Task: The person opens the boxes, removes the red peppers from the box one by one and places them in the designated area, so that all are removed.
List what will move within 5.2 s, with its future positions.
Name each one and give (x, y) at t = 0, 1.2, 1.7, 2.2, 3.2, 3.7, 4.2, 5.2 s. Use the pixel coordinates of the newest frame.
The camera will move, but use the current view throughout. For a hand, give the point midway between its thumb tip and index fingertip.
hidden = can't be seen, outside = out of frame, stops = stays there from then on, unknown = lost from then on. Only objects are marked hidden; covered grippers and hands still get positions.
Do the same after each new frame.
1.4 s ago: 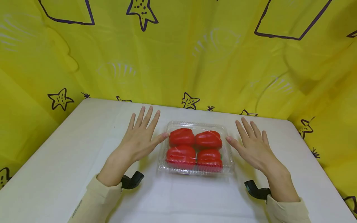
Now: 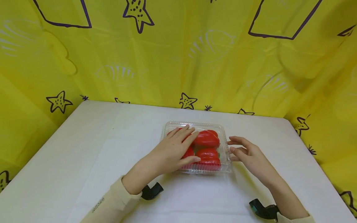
left hand: (201, 146) (233, 168) (233, 171) (231, 167) (233, 166) (227, 157) (194, 147) (175, 149)
right hand: (234, 142) (231, 155) (232, 157) (232, 158) (232, 153) (233, 150) (229, 152) (229, 152)

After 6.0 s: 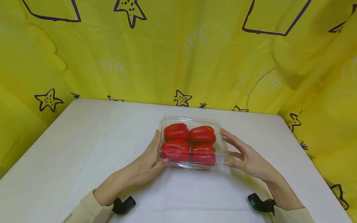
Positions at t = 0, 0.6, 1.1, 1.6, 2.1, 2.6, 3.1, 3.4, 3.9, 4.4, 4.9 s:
clear plastic clamshell box: (192, 144) (192, 143) (191, 143) (190, 143) (190, 144) (192, 147) (193, 151) (194, 153) (197, 158) (197, 154) (198, 152)
right hand: (226, 147) (227, 146) (228, 138) (230, 123) (232, 117) (232, 113) (231, 115) (231, 118) (230, 124) stops

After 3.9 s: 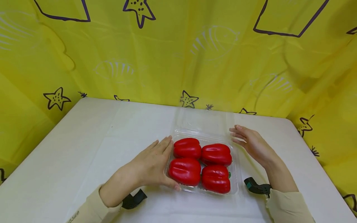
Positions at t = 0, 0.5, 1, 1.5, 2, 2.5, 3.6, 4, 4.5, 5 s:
red bell pepper: (216, 154) (216, 154) (216, 154) (216, 154) (218, 148) (217, 147) (217, 147) (217, 145) (219, 144) (220, 144)
right hand: (238, 127) (238, 126) (239, 128) (235, 129) (220, 145) (216, 147) (217, 147) (218, 146) stops

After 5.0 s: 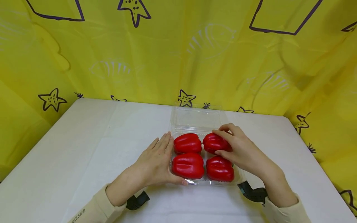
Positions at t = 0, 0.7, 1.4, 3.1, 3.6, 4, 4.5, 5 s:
red bell pepper: (218, 143) (228, 134) (238, 129) (250, 132) stops
right hand: (217, 143) (229, 134) (240, 129) (253, 132) (252, 131) (251, 132) (253, 129) (245, 128)

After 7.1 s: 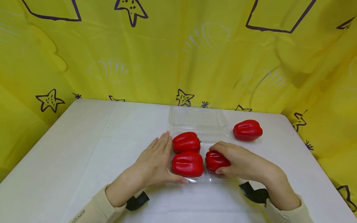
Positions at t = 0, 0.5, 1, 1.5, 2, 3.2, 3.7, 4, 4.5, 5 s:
red bell pepper: (219, 162) (222, 153) (231, 141) (246, 133) (260, 128) (277, 126) (276, 129) (276, 130) (272, 133) (271, 132)
right hand: (216, 164) (220, 156) (229, 143) (244, 133) (258, 129) (277, 127) (274, 130) (274, 131) (270, 134) (270, 132)

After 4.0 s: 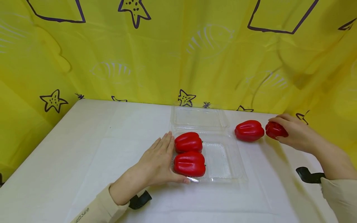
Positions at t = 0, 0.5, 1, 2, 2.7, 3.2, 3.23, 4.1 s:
right hand: (276, 131) (272, 134) (272, 133) (269, 121) (249, 122) (234, 127) (234, 128) (222, 136)

